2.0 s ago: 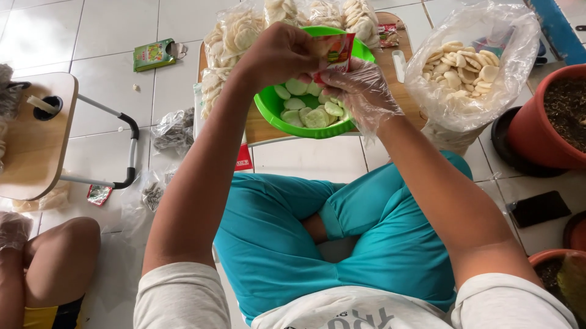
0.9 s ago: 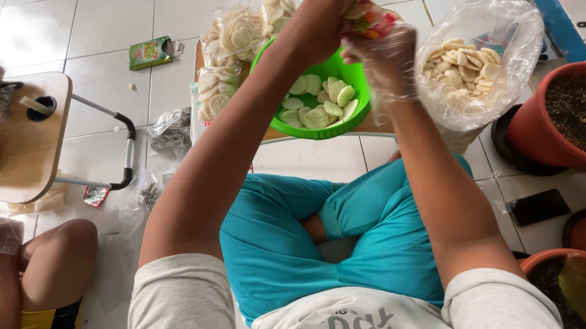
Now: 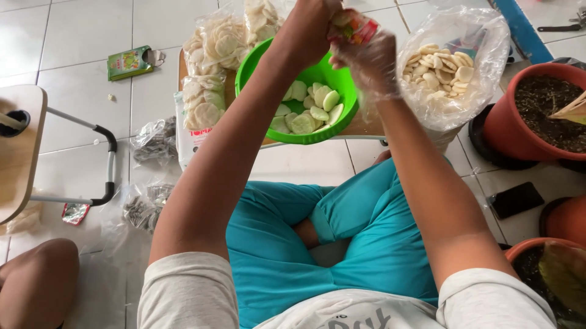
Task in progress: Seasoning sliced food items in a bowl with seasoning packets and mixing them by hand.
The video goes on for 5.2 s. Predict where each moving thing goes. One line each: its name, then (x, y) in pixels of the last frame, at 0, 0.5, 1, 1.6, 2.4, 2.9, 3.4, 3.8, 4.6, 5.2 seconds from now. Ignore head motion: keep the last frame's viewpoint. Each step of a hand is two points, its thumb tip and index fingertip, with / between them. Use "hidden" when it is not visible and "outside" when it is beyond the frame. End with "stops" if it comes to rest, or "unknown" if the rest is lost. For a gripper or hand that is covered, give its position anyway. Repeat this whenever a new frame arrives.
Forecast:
red seasoning packet: (354, 27) (394, 58) (370, 97) (364, 101) stops
green plastic bowl of slices: (299, 91) (299, 91) (297, 89) (299, 109) (305, 118) (311, 98) (308, 97) (325, 110) (312, 104) (316, 95)
left hand: (326, 34)/(327, 26) (272, 64)/(257, 32) (267, 124)/(248, 109) (284, 154)/(245, 135) (233, 131)/(239, 140) (243, 124)/(251, 126) (237, 124)/(244, 126) (262, 125)/(263, 130) (239, 117)/(249, 121) (240, 110)/(253, 114)
right hand: (329, 42)/(335, 28) (403, 56)/(402, 49) (375, 83)/(367, 78) (346, 108)/(352, 93) (364, 106)/(369, 100) (379, 93)/(386, 79) (378, 85)/(384, 70) (376, 97)/(382, 86) (369, 96)/(377, 81) (376, 92)/(382, 75)

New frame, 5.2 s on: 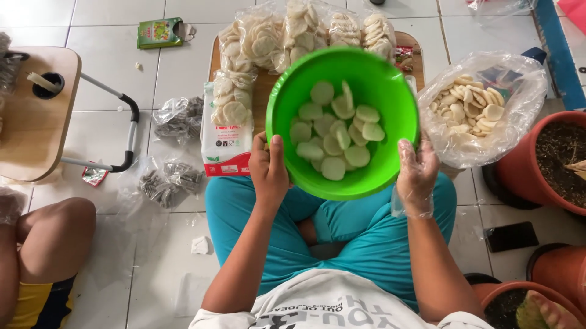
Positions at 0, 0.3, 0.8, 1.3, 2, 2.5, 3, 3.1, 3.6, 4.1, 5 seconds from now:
green plastic bowl of slices: (342, 123) (343, 115) (335, 125) (331, 114) (332, 99) stops
small clear plastic bag: (194, 294) (194, 294) (194, 294) (194, 294) (194, 294) (194, 294) (194, 294) (194, 294) (194, 294) (194, 294) (189, 218)
left hand: (272, 139)/(282, 139) (270, 133)/(281, 134) (265, 134)/(271, 137) (271, 136)/(269, 130) (290, 221)/(299, 201) (305, 228)/(305, 224) (311, 240)/(316, 234) (312, 240)/(316, 234) (322, 245)/(314, 247) (206, 252)/(193, 238) (184, 230)/(176, 216)
right hand: (401, 140)/(410, 122) (403, 131)/(409, 115) (381, 141)/(395, 124) (379, 138)/(390, 123) (364, 184)/(377, 167) (323, 222)/(324, 208) (320, 231)/(320, 229) (320, 230)/(320, 229) (322, 239)/(319, 236) (318, 236)/(316, 234) (313, 229)/(305, 234)

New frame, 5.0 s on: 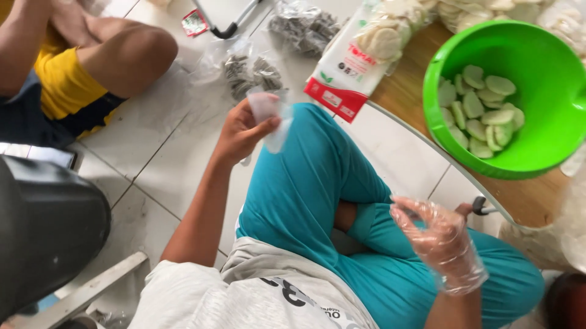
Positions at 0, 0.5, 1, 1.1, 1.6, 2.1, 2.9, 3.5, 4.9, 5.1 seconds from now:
small clear plastic bag: (271, 117) (425, 124) (481, 104) (480, 102) (489, 146) (504, 157) (377, 136) (386, 186) (381, 179) (384, 178)
left hand: (277, 120)/(276, 102) (464, 138)/(455, 117) (446, 121)/(446, 107) (429, 113)/(433, 105) (447, 109)/(445, 115) (486, 146)/(471, 150) (349, 133)/(353, 128) (370, 149)/(365, 143) (388, 171)/(379, 165) (394, 166)/(388, 162)
right hand: (402, 213)/(392, 212) (473, 140)/(482, 130) outside outside outside outside (449, 154)/(505, 115) (405, 190)/(412, 180) (396, 200)/(399, 163) (391, 183)/(401, 185)

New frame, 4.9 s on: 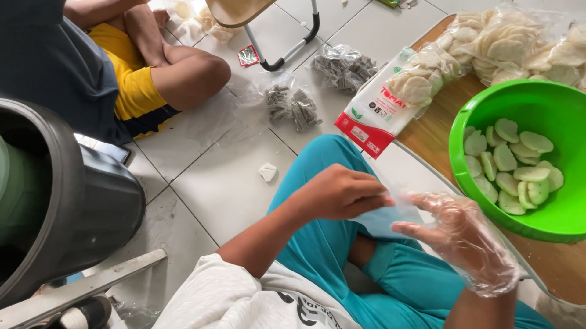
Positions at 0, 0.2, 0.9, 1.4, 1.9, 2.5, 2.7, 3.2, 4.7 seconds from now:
small clear plastic bag: (389, 216) (394, 214) (376, 183) (375, 188) (377, 222) (396, 210) (397, 210) (391, 204) (387, 237)
left hand: (389, 205)/(382, 199) (393, 200)/(389, 197) (343, 134)/(351, 146) (352, 168)/(361, 156) (381, 197)/(365, 204) (396, 203)/(390, 214) (393, 210)/(377, 216) (382, 201)/(381, 188) (379, 263)/(386, 249)
right hand: (399, 237)/(406, 202) (393, 219)/(405, 223) (441, 227)/(426, 217) (430, 242)/(429, 229) (426, 232)/(429, 225) (408, 212)/(414, 208) (415, 212)/(416, 212) (393, 201)/(402, 185) (397, 255)/(399, 250)

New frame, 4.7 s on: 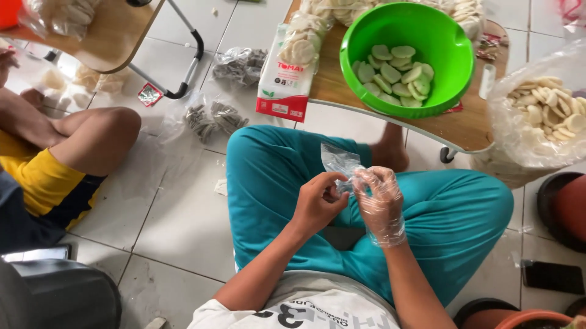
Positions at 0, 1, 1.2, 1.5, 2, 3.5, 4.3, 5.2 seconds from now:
small clear plastic bag: (342, 169) (373, 182) (381, 177) (393, 166) (372, 168) (338, 104) (345, 100) (338, 100)
left hand: (347, 193)/(345, 179) (361, 184)/(365, 176) (366, 177)/(370, 171) (367, 169)/(372, 163) (361, 162)/(361, 161) (325, 97)/(331, 93) (348, 113)/(340, 80) (334, 107)/(338, 98)
right hand: (356, 179)/(355, 173) (390, 182)/(385, 176) (401, 176)/(393, 170) (403, 167)/(398, 164) (386, 156)/(383, 155) (354, 101)/(359, 97) (345, 99)/(351, 94) (344, 103)/(351, 95)

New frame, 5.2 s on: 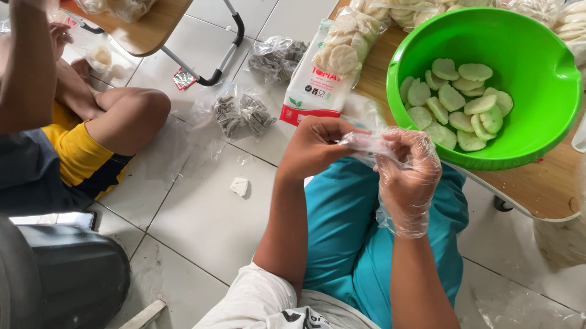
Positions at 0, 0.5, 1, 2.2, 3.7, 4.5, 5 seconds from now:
small clear plastic bag: (366, 140) (369, 145) (368, 149) (383, 153) (355, 169) (380, 168) (390, 168)
left hand: (359, 148)/(366, 139) (358, 150)/(355, 136) (355, 150)/(356, 144) (367, 139)/(370, 136) (336, 170)/(341, 164) (353, 160)/(354, 162) (365, 168)/(365, 162)
right hand: (374, 143)/(385, 136) (386, 155)/(393, 142) (372, 144)/(382, 140) (393, 149)/(401, 154) (358, 164)/(365, 159) (409, 156)/(407, 170) (430, 150)/(425, 167)

